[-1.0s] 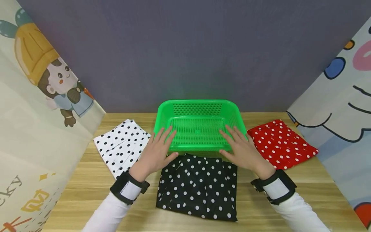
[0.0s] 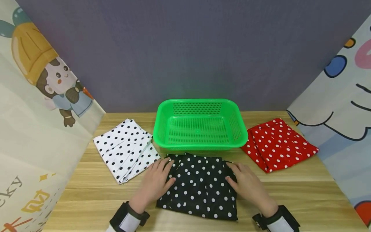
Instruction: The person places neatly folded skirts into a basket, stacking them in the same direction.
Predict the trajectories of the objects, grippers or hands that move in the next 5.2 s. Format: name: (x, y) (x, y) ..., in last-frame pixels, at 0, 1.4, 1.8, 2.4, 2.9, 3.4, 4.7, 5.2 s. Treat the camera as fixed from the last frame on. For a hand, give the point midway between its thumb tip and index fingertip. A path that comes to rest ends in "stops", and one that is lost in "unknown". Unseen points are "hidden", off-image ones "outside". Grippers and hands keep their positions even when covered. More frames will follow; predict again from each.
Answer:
folded black skirt with white polka dots: (198, 186) (201, 182) (201, 182) (201, 182) (201, 182) (201, 182) (204, 176) (204, 161)
left hand: (175, 170) (175, 179) (175, 176) (173, 174) (173, 177) (175, 179) (172, 175) (173, 159)
right hand: (229, 172) (232, 172) (232, 171) (234, 172) (233, 174) (232, 173) (237, 169) (236, 155)

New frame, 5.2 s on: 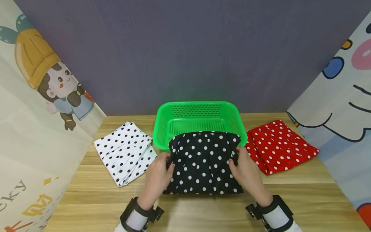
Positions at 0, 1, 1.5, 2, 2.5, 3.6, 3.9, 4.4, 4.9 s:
folded black skirt with white polka dots: (204, 163) (202, 142) (200, 133) (200, 126) (200, 122) (200, 125) (200, 127) (199, 129) (198, 130)
left hand: (173, 161) (174, 138) (172, 128) (173, 120) (175, 116) (178, 121) (179, 122) stops
right hand: (236, 156) (232, 132) (229, 122) (229, 114) (228, 110) (225, 113) (223, 115) (220, 120) (219, 124)

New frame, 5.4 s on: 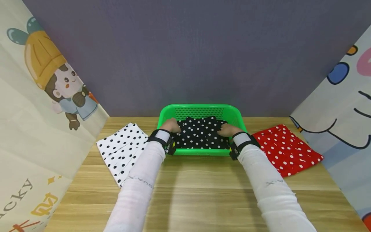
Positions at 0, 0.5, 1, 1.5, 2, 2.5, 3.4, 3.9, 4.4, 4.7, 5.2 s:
left hand: (179, 129) (178, 130) (179, 132) (176, 143) (172, 155) (165, 168) (157, 168) (142, 156) (131, 148) (127, 149) (127, 152)
right hand: (222, 129) (221, 128) (222, 133) (227, 144) (227, 159) (226, 174) (217, 181) (214, 182) (211, 184) stops

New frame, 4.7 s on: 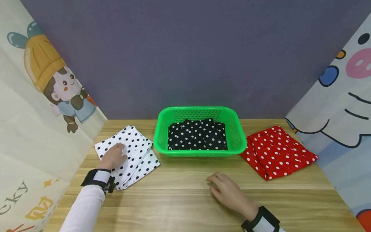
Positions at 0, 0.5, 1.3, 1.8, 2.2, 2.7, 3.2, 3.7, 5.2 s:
folded white skirt with black polka dots: (128, 156) (129, 158) (132, 172) (138, 181) (144, 186) (153, 191) (165, 193) (176, 193) (199, 190)
left hand: (125, 151) (126, 155) (128, 169) (133, 177) (138, 183) (148, 190) (157, 195) (152, 188) (171, 192)
right hand: (210, 186) (209, 187) (205, 188) (197, 189) (191, 190) (184, 195) (189, 194) (199, 192) (221, 185)

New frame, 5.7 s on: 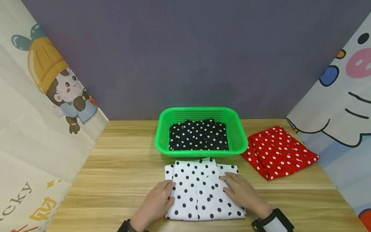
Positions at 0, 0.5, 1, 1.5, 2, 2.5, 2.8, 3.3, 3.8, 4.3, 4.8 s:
folded white skirt with black polka dots: (203, 190) (203, 190) (203, 191) (203, 190) (203, 191) (203, 191) (202, 192) (202, 192) (203, 193) (202, 180) (201, 164)
left hand: (175, 192) (174, 181) (172, 180) (171, 182) (173, 183) (174, 184) (173, 184) (171, 184) (171, 186) (171, 174) (171, 156)
right hand: (224, 185) (230, 179) (234, 178) (237, 181) (235, 181) (234, 183) (234, 183) (236, 185) (236, 187) (236, 176) (233, 160)

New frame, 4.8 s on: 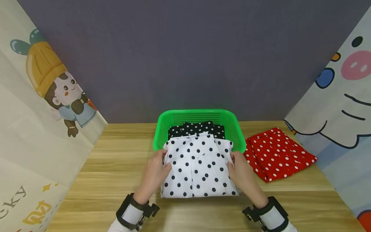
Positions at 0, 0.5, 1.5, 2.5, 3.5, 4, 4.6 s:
folded white skirt with black polka dots: (199, 166) (199, 152) (198, 135) (199, 130) (199, 134) (200, 137) (199, 138)
left hand: (169, 159) (171, 144) (171, 125) (173, 123) (177, 129) (179, 133) (176, 136)
right hand: (231, 161) (230, 147) (227, 127) (226, 123) (224, 129) (224, 132) (221, 134)

